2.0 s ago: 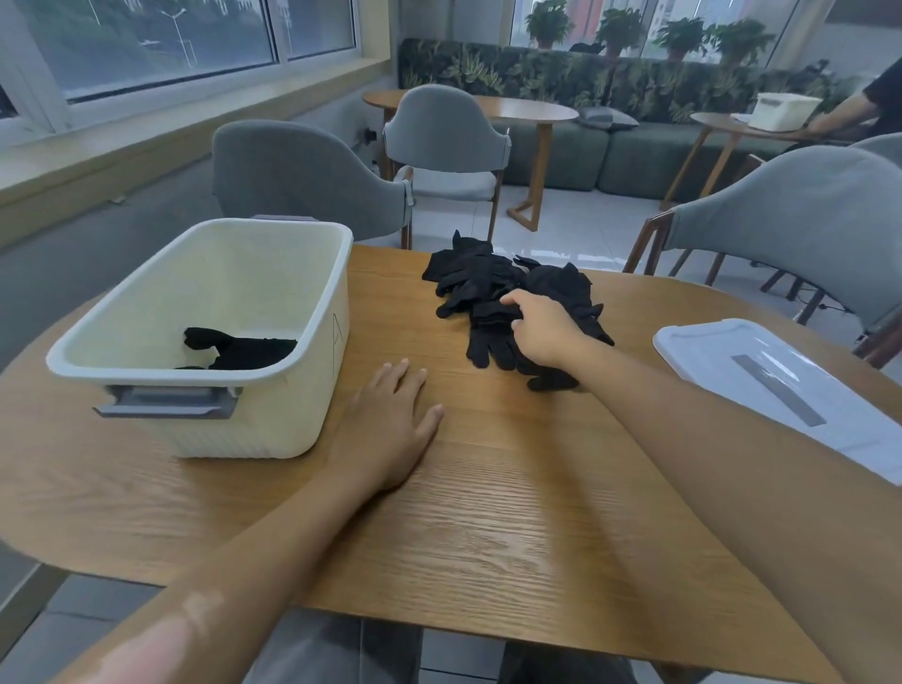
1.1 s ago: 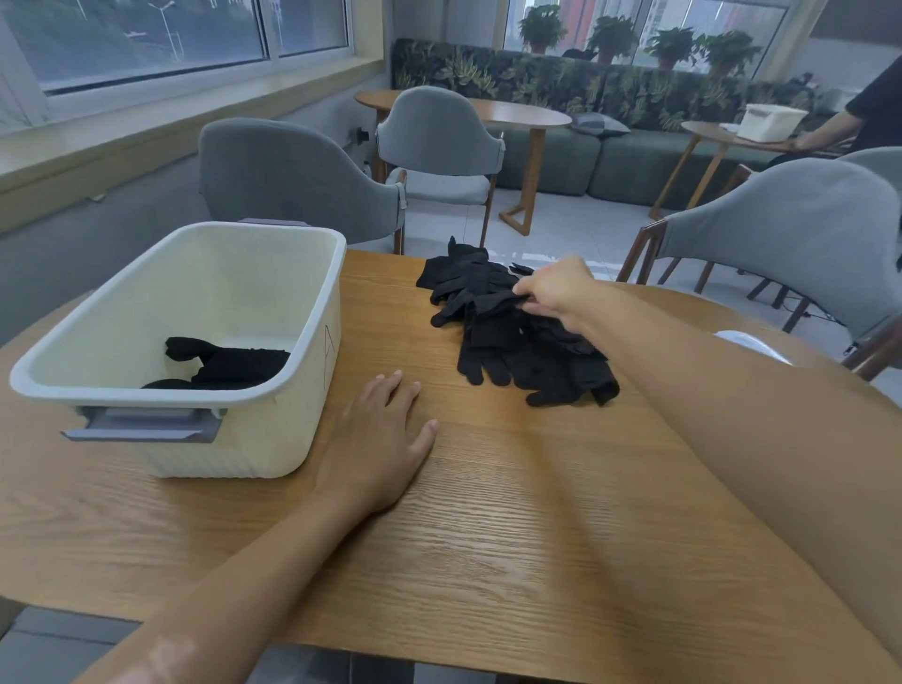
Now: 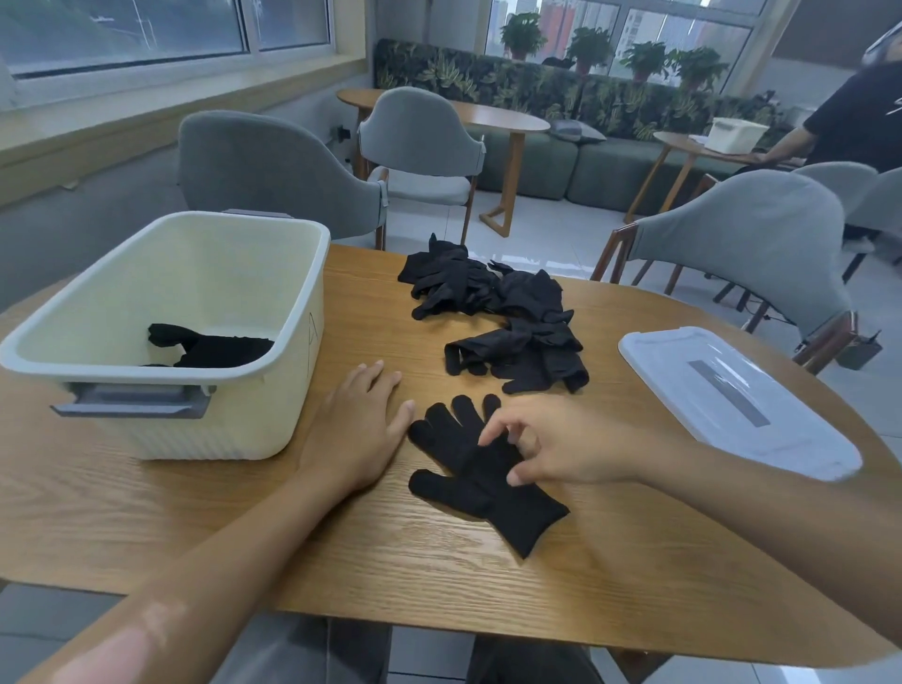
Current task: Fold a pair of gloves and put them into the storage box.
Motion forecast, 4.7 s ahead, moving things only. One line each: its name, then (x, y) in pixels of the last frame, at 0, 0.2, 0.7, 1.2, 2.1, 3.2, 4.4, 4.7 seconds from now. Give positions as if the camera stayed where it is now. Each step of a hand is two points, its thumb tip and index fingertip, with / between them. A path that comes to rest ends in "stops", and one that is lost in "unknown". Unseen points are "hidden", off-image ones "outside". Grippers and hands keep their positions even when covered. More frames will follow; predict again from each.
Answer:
black knit glove: (482, 468) (465, 465) (469, 460) (469, 460) (472, 460) (456, 471) (464, 464) (464, 462)
black knit glove: (547, 367) (547, 367) (547, 367) (554, 362) (594, 422) (456, 461) (468, 459) (468, 458)
left hand: (411, 397)/(397, 365) (410, 389)/(399, 366) (437, 416)/(400, 367) (424, 400)/(400, 368) (480, 496)/(495, 451) (448, 525)/(442, 470) (429, 487)/(417, 479) (450, 509)/(451, 463)
right hand: (507, 477)/(482, 446) (478, 482)/(465, 443) (577, 384)/(582, 341) (598, 350)/(594, 351) (626, 388)/(626, 373) (483, 487)/(462, 461) (487, 529)/(461, 505) (496, 490)/(470, 466)

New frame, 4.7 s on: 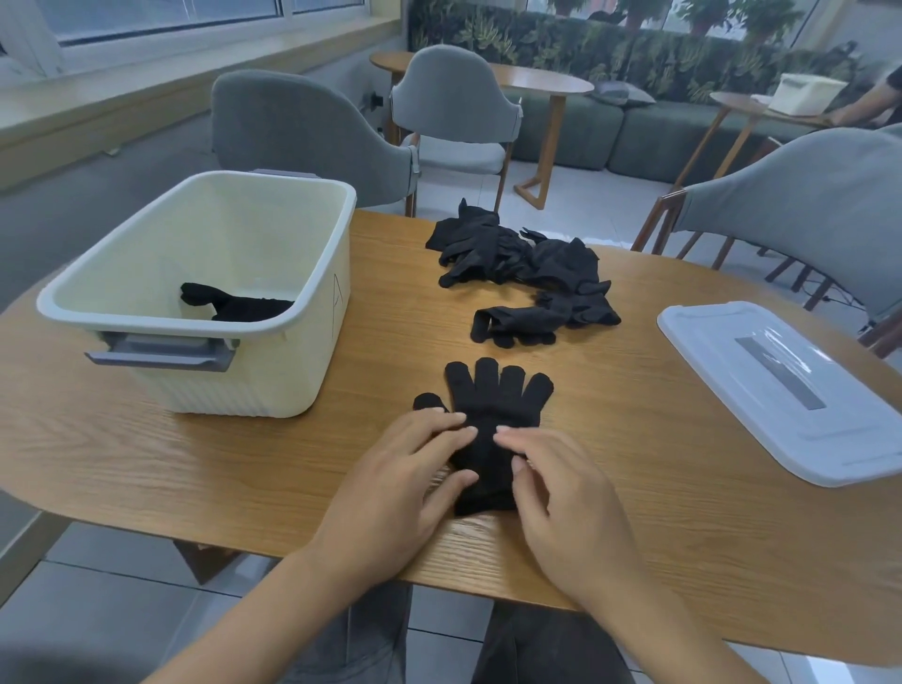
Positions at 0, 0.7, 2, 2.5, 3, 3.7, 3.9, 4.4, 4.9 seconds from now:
black knit glove: (488, 432) (482, 428) (493, 417) (498, 413) (492, 411) (511, 417) (511, 414) (505, 421) (500, 433)
black knit glove: (490, 423) (484, 423) (496, 414) (499, 411) (494, 407) (515, 413) (515, 411) (509, 418) (504, 431)
left hand: (471, 476)/(474, 431) (497, 523)/(491, 483) (488, 444)/(483, 431) (478, 435)/(477, 427) (500, 455)/(486, 422) (501, 413)/(483, 393) (497, 415)/(499, 407) (508, 459)/(500, 413) (475, 455)/(481, 422)
right hand: (519, 460)/(493, 435) (513, 441)/(491, 403) (515, 437)/(519, 438) (516, 463)/(503, 453) (515, 451)/(503, 426) (527, 423)/(542, 416) (530, 445)/(530, 417) (521, 448)/(516, 418) (519, 473)/(513, 427)

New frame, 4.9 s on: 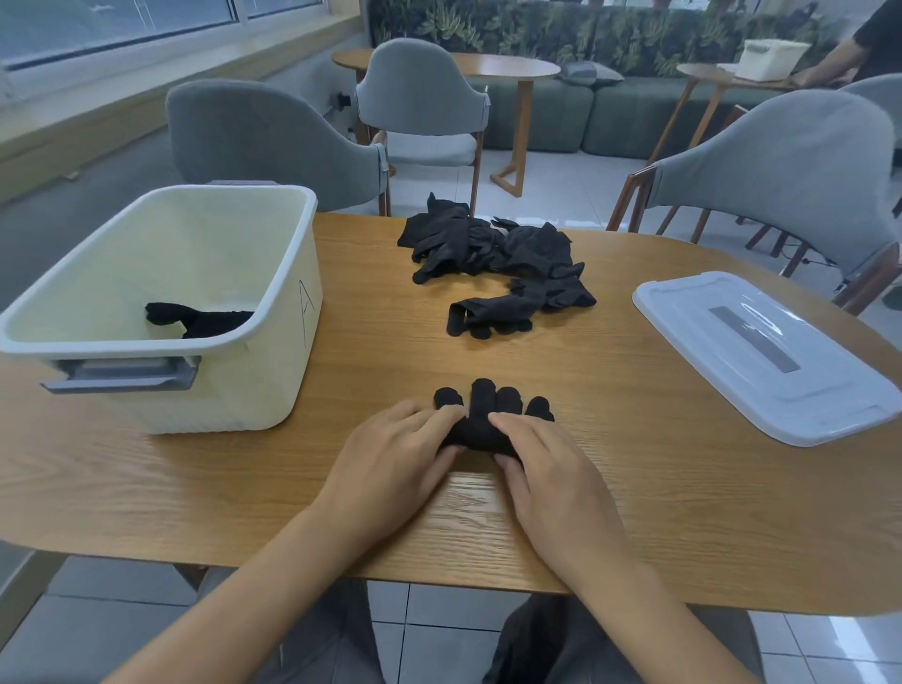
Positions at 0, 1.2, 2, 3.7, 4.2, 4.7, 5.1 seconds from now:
black knit glove: (482, 424) (489, 405) (430, 369) (231, 300) stops
black knit glove: (483, 422) (492, 407) (431, 370) (233, 300) stops
left hand: (456, 449)/(460, 415) (480, 393)/(488, 377) (428, 352)/(426, 347) (231, 284)/(238, 280) unknown
right hand: (501, 462)/(491, 417) (512, 399)/(497, 380) (458, 360)/(440, 351) (252, 280)/(264, 284) unknown

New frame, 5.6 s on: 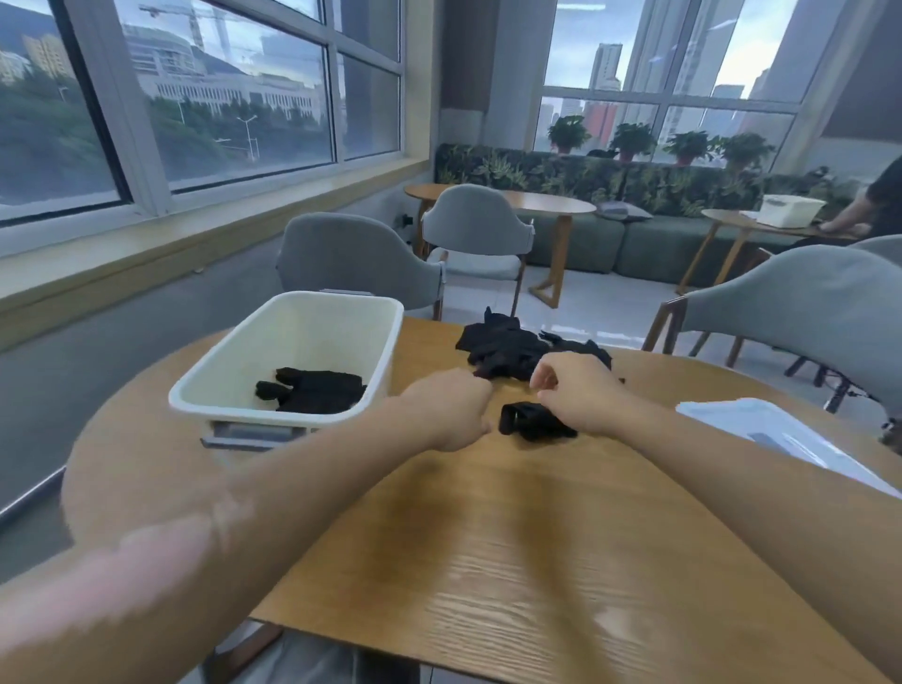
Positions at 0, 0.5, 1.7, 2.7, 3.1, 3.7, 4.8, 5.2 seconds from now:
black knit glove: (536, 420) (538, 418) (539, 455) (538, 458) (525, 462) (533, 462) stops
black knit glove: hidden (598, 400) (598, 400) (598, 400) (598, 400) (598, 400) (561, 381) (569, 411)
left hand: (492, 421)/(473, 413) (475, 458)/(456, 422) (471, 453)/(455, 420) stops
right hand: (545, 389)/(533, 389) (549, 417)/(554, 407) (573, 420)/(578, 408) (589, 516)/(582, 500) (579, 519)/(562, 500) (616, 423)/(606, 414) (570, 392)/(570, 366) (605, 435)/(598, 414)

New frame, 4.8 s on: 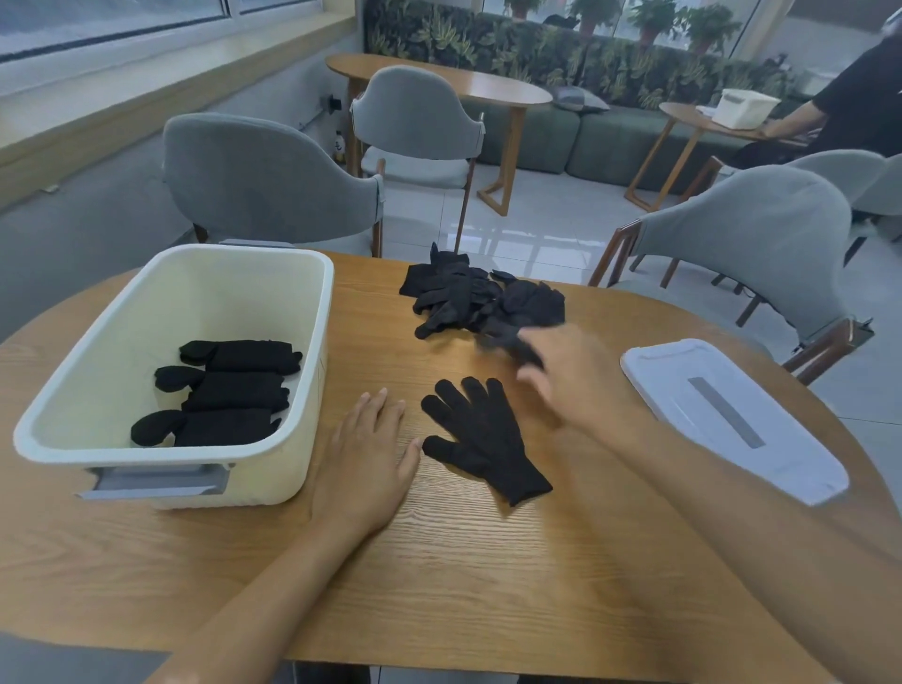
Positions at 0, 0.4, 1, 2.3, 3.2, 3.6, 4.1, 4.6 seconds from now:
black knit glove: (485, 437) (485, 437) (485, 437) (468, 438) (458, 444) (450, 436) stops
black knit glove: (514, 344) (522, 370) (544, 369) (569, 375) stops
black knit glove: hidden hidden hidden (521, 358) (474, 388) (459, 411) (458, 420) (459, 420)
left hand: (417, 433)/(399, 394) (418, 433)/(401, 393) (419, 434)/(401, 395) (479, 486)/(484, 465) (458, 475)/(460, 437) (454, 476)/(447, 432) (449, 470)/(453, 445) (449, 472)/(453, 448)
right hand: (525, 361)/(525, 330) (557, 400)/(551, 374) (591, 382)/(602, 387) (517, 374)/(506, 345) (493, 414)/(481, 401) (480, 477)/(463, 457) (488, 475)/(476, 461) (484, 478)/(471, 461)

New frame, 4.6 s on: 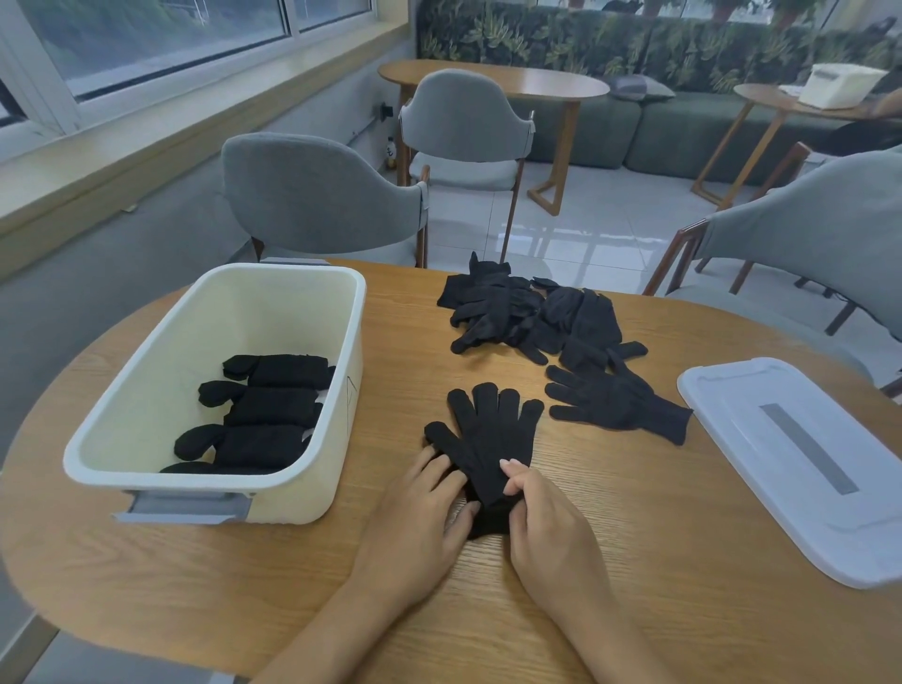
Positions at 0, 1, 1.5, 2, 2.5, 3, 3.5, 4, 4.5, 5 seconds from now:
black knit glove: (488, 460) (489, 454) (491, 452) (494, 452) (491, 443) (490, 439) (494, 434) (489, 448) (489, 440) (490, 433)
left hand: (477, 501)/(483, 475) (484, 517)/(487, 492) (486, 523)/(486, 517) (488, 514)/(488, 487) (481, 457)/(473, 464) (475, 473)/(489, 458) (487, 474)/(495, 457) (474, 475)/(481, 456) (475, 439)/(470, 427) (471, 444)/(478, 436)
right hand: (517, 508)/(502, 490) (509, 505)/(501, 489) (507, 501)/(505, 492) (513, 507)/(505, 480) (505, 462)/(510, 443) (504, 454)/(516, 437) (512, 504)/(498, 466) (504, 488)/(506, 461) (504, 435)/(515, 428) (504, 486)/(486, 444)

